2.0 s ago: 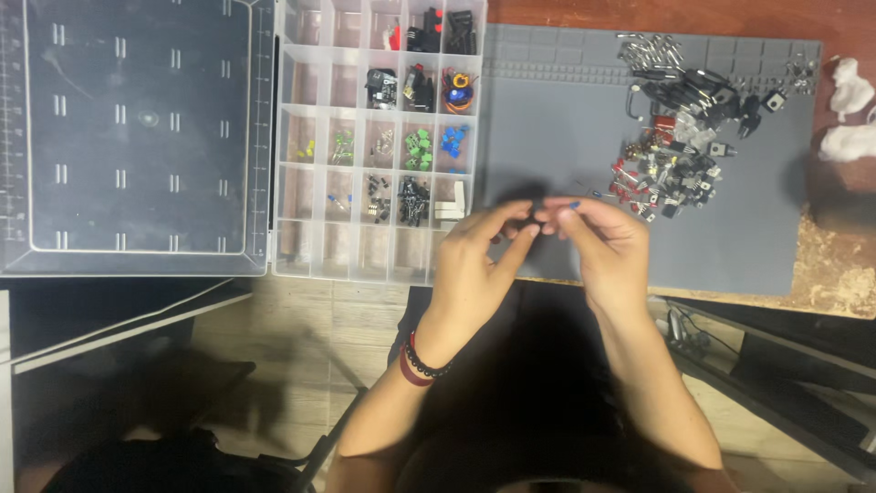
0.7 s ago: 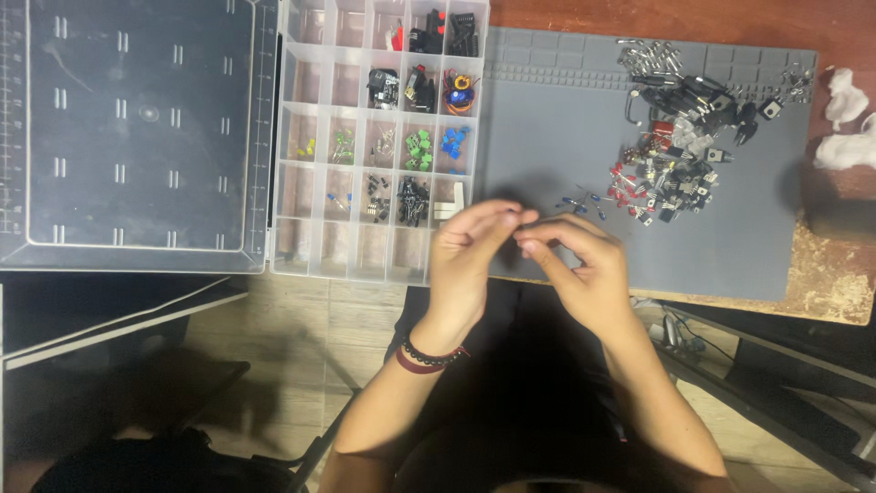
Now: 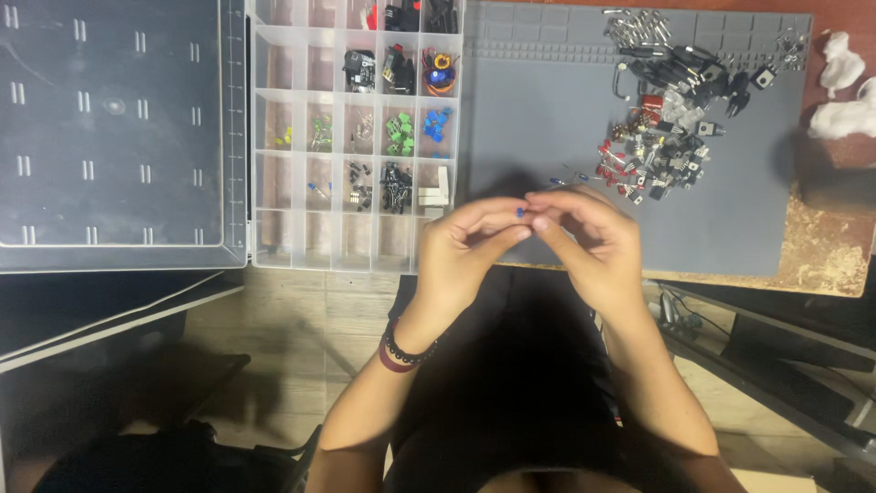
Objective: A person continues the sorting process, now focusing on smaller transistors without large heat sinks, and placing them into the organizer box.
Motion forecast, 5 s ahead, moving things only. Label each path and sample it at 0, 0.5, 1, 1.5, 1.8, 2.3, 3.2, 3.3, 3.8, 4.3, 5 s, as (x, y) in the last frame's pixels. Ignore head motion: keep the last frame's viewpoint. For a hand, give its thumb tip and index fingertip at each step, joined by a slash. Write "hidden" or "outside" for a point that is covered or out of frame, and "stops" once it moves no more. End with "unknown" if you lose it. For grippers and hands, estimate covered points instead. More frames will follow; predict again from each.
small blue LED: (520, 212) (527, 212) hidden hidden hidden (560, 197) (542, 207) (540, 208) (530, 214) (495, 211) (444, 190)
left hand: (533, 229)/(529, 203) (525, 225)/(517, 178) (533, 225)/(533, 214) (535, 222)/(543, 214) (535, 224)/(541, 213) (529, 224)/(529, 214) (536, 227)/(539, 215) (529, 225)/(533, 214) (528, 227)/(530, 208) (492, 215)/(500, 206) (458, 206)/(448, 185)
right hand: (535, 217)/(532, 197) (534, 214)/(531, 196) (533, 210)/(537, 200) (541, 208)/(538, 206) (553, 203)/(542, 208) (540, 205)/(539, 190) (527, 234)/(521, 219) (525, 238)/(519, 220) (528, 224)/(521, 215) (496, 225)/(488, 224) (503, 211)/(489, 208)

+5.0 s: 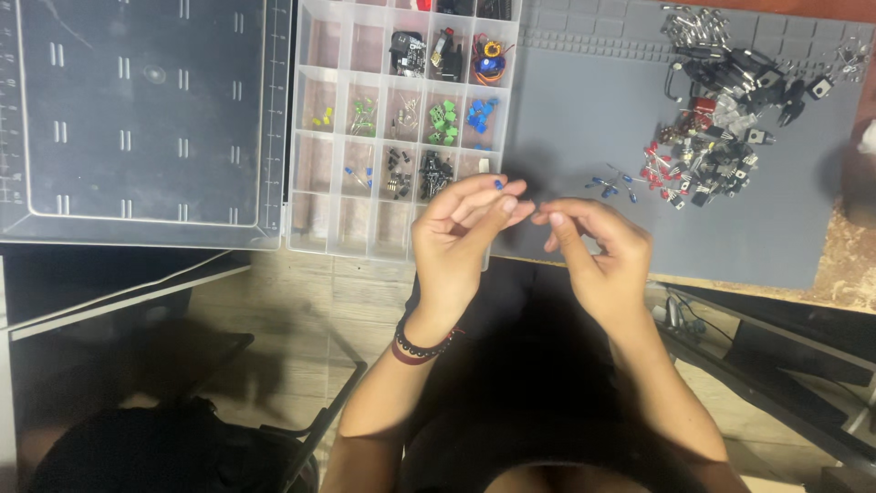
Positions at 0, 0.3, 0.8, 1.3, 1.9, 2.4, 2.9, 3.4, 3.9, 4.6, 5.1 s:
small blue LED: (498, 185) (504, 191) (416, 171) (346, 155) hidden hidden hidden hidden hidden hidden hidden
small blue LED: (608, 192) (608, 192) (608, 192) (608, 192) (608, 192) (608, 192) (609, 193) (609, 202) (576, 227) (581, 232) (568, 235)
left hand: (512, 203)/(502, 180) (518, 206)/(513, 184) (425, 183)/(424, 175) (350, 174)/(343, 170) (344, 165)/(347, 162) (567, 233)/(566, 225) (566, 232)/(565, 226) (578, 214)/(585, 191) (569, 227)/(574, 216) (552, 221)/(576, 217) (562, 234)/(568, 226)
right hand: (556, 210)/(541, 207) (549, 216)/(537, 211) (579, 212)/(569, 205) (602, 206)/(593, 197) (648, 204)/(640, 201) (625, 198)/(635, 187) (612, 195)/(619, 188) (608, 206)/(616, 201) (577, 227)/(577, 223) (589, 230)/(571, 234) (582, 234)/(562, 257)

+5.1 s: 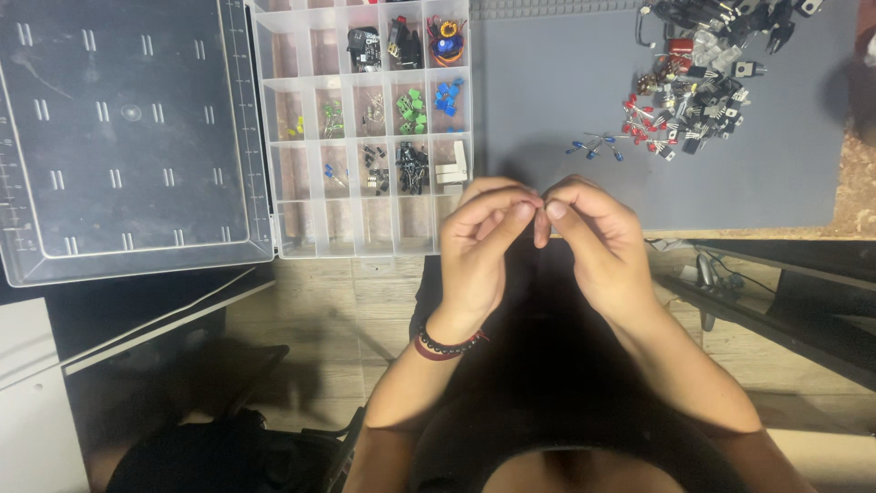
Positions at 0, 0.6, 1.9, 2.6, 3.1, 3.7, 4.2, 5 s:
small blue LED: (576, 144) (576, 144) (576, 144) (576, 144) (575, 143) (590, 137) (575, 153) (554, 148)
left hand: (529, 203)/(536, 194) (529, 216)/(524, 189) (469, 198)/(481, 190) (333, 160)/(332, 167) (394, 159)/(386, 161) (538, 177)/(538, 160) (570, 173)/(566, 163) (533, 168)/(536, 142)
right hand: (553, 200)/(537, 226) (542, 200)/(526, 224) (499, 205)/(488, 221) (597, 144)/(596, 151) (581, 148)/(583, 139) (586, 143)/(595, 113) (570, 159)/(567, 145) (554, 156)/(543, 154)

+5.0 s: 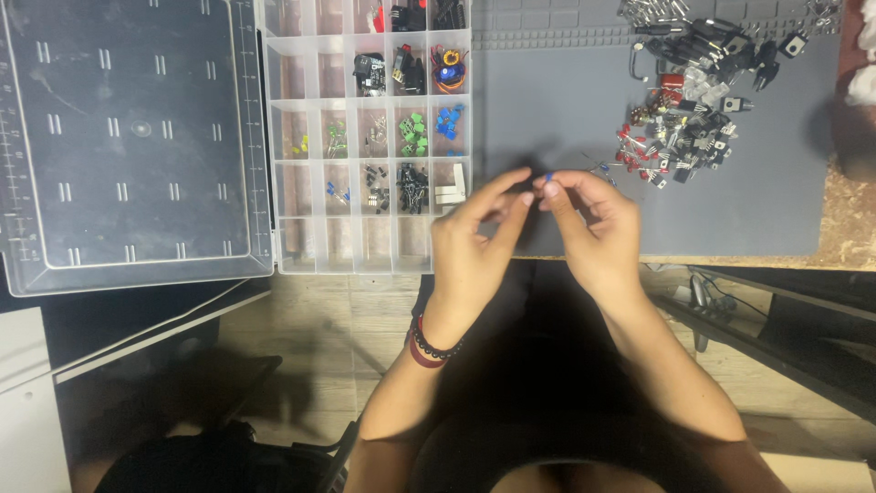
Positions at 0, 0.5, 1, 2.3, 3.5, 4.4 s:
small blue LED: (549, 177) (545, 183) (541, 190) (344, 177) hidden hidden
left hand: (528, 197)/(531, 172) (543, 192)/(540, 177) (551, 200)/(545, 180) (342, 191)/(339, 191) (488, 192)/(478, 186) (531, 187)/(526, 172)
right hand: (549, 185)/(538, 182) (538, 201)/(534, 198) (544, 200)/(539, 199) (558, 191)/(554, 186) (587, 144)/(585, 141) (588, 156)/(585, 149)

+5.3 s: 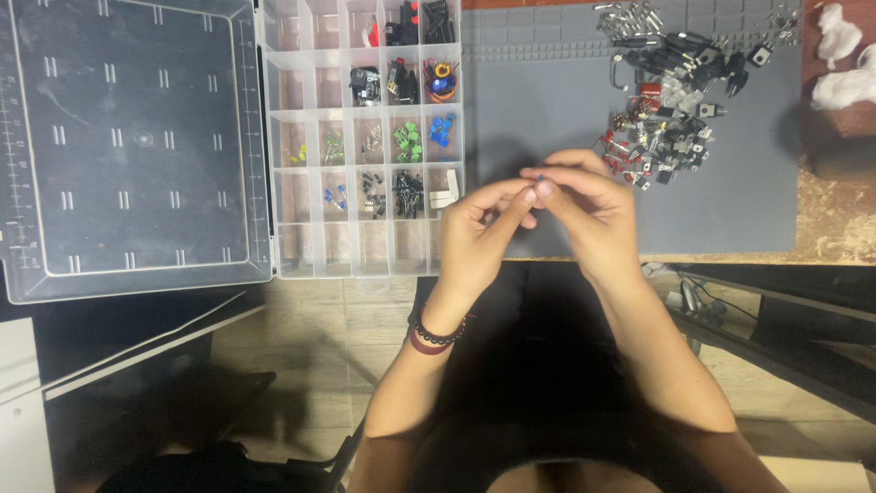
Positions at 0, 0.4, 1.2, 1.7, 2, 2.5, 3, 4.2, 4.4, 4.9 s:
small blue LED: (539, 179) (547, 175) (523, 188) (507, 197) (497, 200) hidden hidden hidden hidden hidden
small blue LED: hidden hidden (598, 185) (598, 185) hidden hidden hidden (564, 170) (566, 170) (554, 189)
left hand: (538, 194)/(541, 184) (508, 187)/(511, 164) (507, 191)/(510, 185) (506, 198)/(513, 188) (498, 201)/(505, 195) (353, 188)/(355, 184) (323, 190)/(323, 191) (485, 209)/(479, 205) (494, 212)/(488, 206) (545, 194)/(544, 183)
right hand: (537, 182)/(531, 166) (547, 181)/(533, 179) (514, 195)/(505, 194) (514, 207)/(503, 206) (508, 212)/(498, 211) (545, 206)/(537, 206) (603, 184)/(604, 183) (568, 180)/(575, 176) (571, 179)/(575, 175) (552, 194)/(554, 192)

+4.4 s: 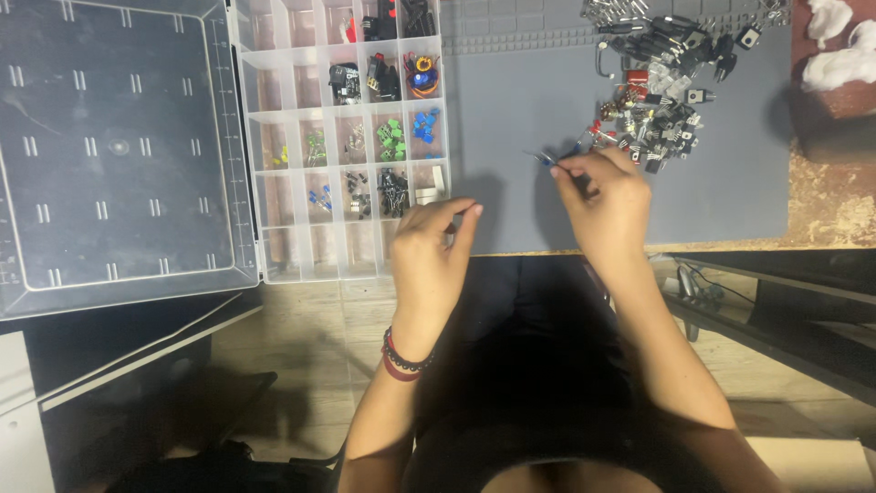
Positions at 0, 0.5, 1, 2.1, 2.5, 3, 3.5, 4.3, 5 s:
small blue LED: (552, 163) (536, 185) hidden (518, 198) (516, 205) hidden hidden hidden hidden
left hand: (480, 208)/(474, 202) (530, 189)/(529, 178) (521, 193)/(529, 187) (511, 193)/(512, 191) (506, 190)/(510, 193) (519, 204)/(514, 191) (496, 208)/(491, 198) (305, 199)/(305, 189) (396, 203)/(399, 191)
right hand: (559, 171)/(563, 167) (537, 188)/(540, 186) (535, 194)/(531, 194) (523, 200)/(523, 202) (523, 207)/(520, 211) (522, 205)/(520, 209) (506, 212)/(504, 212) (541, 187)/(539, 181) (542, 166)/(544, 159)

